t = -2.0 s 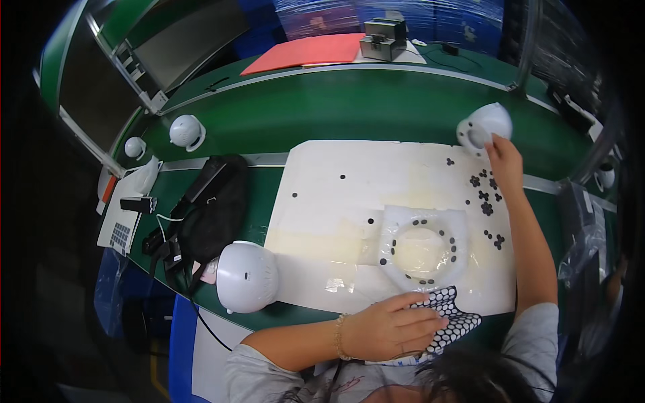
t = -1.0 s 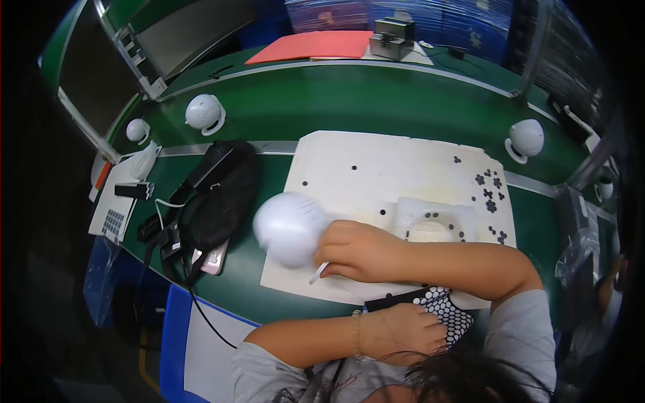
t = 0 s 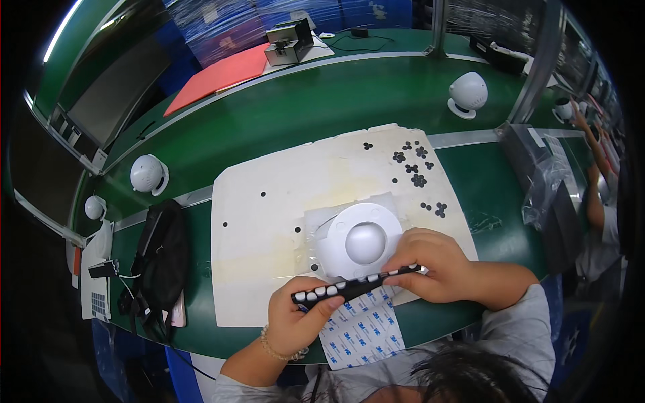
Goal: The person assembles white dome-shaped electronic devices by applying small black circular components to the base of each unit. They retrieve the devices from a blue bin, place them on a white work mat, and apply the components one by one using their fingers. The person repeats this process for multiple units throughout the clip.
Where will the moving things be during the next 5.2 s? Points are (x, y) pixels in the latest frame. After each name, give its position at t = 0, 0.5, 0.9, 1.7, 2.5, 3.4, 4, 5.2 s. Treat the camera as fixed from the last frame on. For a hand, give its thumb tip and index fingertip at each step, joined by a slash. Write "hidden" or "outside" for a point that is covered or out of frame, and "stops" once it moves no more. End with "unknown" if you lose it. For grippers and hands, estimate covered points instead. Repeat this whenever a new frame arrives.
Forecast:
sheet of black adhesive dots with blue-printed backing: (360, 313) (363, 315) (362, 313) (370, 315) (372, 316) (371, 320) stops
left hand: (336, 302)/(326, 288) (332, 298)/(323, 291) (331, 297)/(321, 290) (343, 312)/(351, 299) (344, 311)/(351, 300) (350, 308)/(355, 300) stops
right hand: (391, 285)/(386, 269) (398, 284)/(392, 278) (410, 277)/(401, 265) (396, 214)/(390, 162) (399, 226)/(383, 208) (371, 238)/(361, 199) (370, 233)/(362, 186) (382, 276)/(383, 274)

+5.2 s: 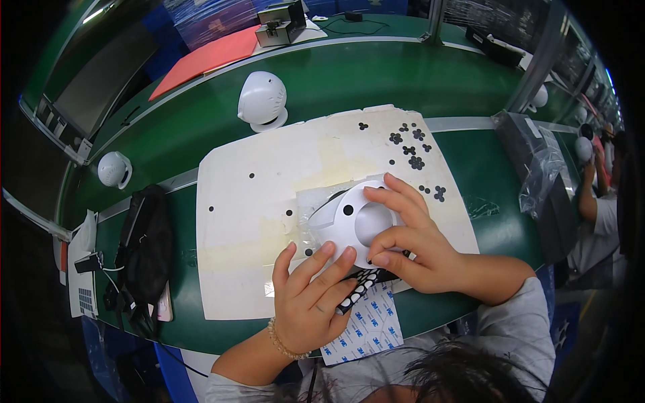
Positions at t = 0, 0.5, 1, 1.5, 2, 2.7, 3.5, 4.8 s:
white dome-shaped device: (358, 224) (358, 224) (358, 224) (358, 224) (401, 117) (508, 78) stops
white dome-shaped device: (262, 100) (262, 100) (262, 100) (262, 100) (262, 100) (364, 62) (363, 218) (363, 218)
left hand: (344, 293)/(347, 286) (345, 294)/(347, 285) (347, 294)/(348, 284) (346, 294)/(347, 283) (343, 298)/(349, 282) (360, 293)/(359, 268) (341, 292)/(331, 280) (337, 287)/(322, 283)
right hand: (379, 261)/(379, 259) (387, 277)/(384, 262) (407, 241)/(404, 234) (414, 239)/(409, 225) (432, 118)/(420, 110) (349, 103)/(355, 90) (413, 218)/(421, 173) (393, 283)/(390, 272)

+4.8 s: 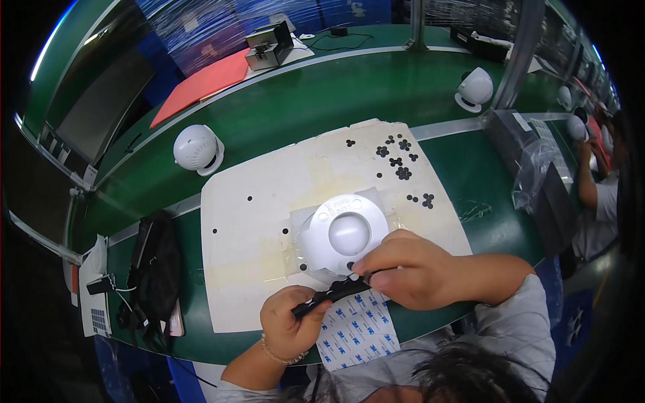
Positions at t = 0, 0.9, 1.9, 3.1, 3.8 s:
left hand: (328, 301)/(312, 298) (338, 304)/(333, 297) stops
right hand: (375, 295)/(366, 285) (375, 209)/(369, 143) (343, 226)/(323, 182) (371, 279)/(364, 266) (392, 255)/(389, 248)

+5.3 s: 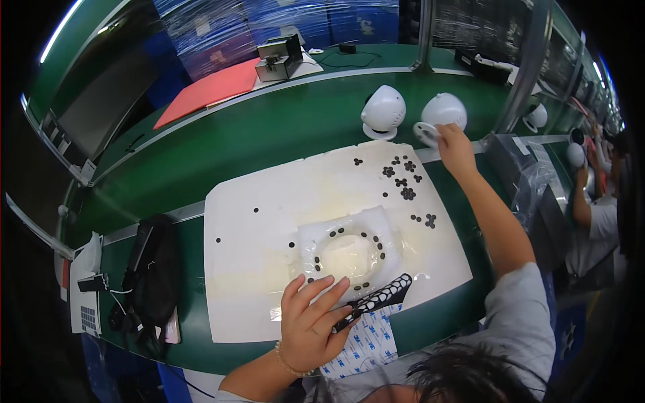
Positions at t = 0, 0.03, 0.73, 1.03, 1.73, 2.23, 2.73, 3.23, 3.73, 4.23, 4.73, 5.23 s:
white dome-shaped device: (443, 116) (448, 112) (503, 126) stops
white dome-shaped device: (384, 111) (384, 111) (385, 117) (362, 226) (355, 256) stops
sheet of black adhesive dots with blue-printed backing: (367, 328) (367, 327) (366, 326) (367, 334) (357, 342) (358, 343) (369, 334) (371, 328) (370, 328) (371, 331) stops
right hand: (438, 140)/(435, 132) (443, 137)/(440, 130) (379, 125)/(380, 116) (381, 194)/(371, 188) (377, 328)/(373, 320) (373, 331)/(356, 323) (386, 244)/(381, 204) (378, 230)/(360, 178) (379, 241)/(362, 210) (353, 261)/(334, 227) (386, 278)/(382, 272) (382, 290)/(381, 283)

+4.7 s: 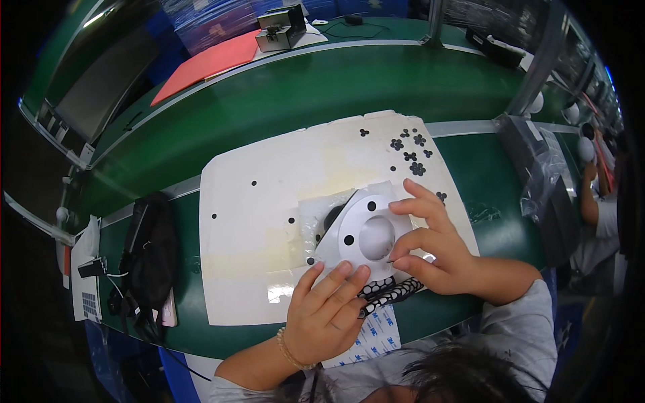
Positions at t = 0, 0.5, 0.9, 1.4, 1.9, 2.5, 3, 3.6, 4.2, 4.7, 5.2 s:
white dome-shaped device: (365, 236) (365, 236) (365, 236) (365, 236) (365, 236) (365, 236) (381, 206) (474, 80) stops
sheet of black adhesive dots with blue-printed backing: (375, 320) (374, 321) (374, 321) (378, 321) (377, 319) (376, 320) (363, 323) (332, 308) (371, 234) (364, 238) (357, 244)
large white paper sheet: (203, 376) (203, 376) (203, 376) (203, 376) (203, 376) (203, 376) (203, 376) (203, 376) (203, 376) outside outside
left hand: (357, 311)/(357, 301) (358, 306)/(353, 300) (362, 306)/(352, 299) (362, 304)/(346, 307) (361, 303)/(347, 306) (360, 304)/(346, 307) (363, 299)/(341, 304) (313, 250)/(309, 239) outside outside outside
right hand: (397, 262)/(394, 255) (392, 274)/(392, 267) (399, 287)/(398, 265) (411, 256)/(413, 247) (406, 241)/(406, 235) (407, 245)/(407, 234) (415, 180)/(403, 183) (401, 119)/(397, 114) (398, 155)/(393, 142) (405, 151)/(395, 142) (422, 155)/(415, 140)

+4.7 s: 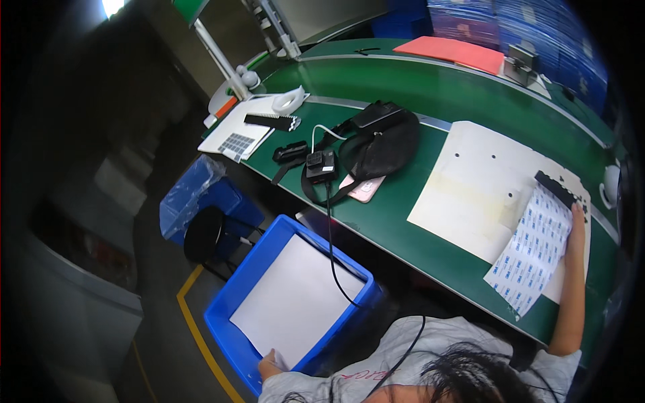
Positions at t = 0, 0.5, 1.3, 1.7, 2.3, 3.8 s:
large white paper sheet: (295, 302) (296, 304) (284, 318) (150, 276) (550, 104) hidden
left hand: (279, 354)/(277, 353) (276, 354)/(273, 350) (234, 339)/(224, 331) (151, 337)/(126, 322) (398, 114)/(382, 83) (553, 192)/(559, 181)
right hand: (577, 207)/(571, 200) (584, 216)/(582, 207) (584, 207)/(581, 201) (590, 222)/(589, 213) unknown

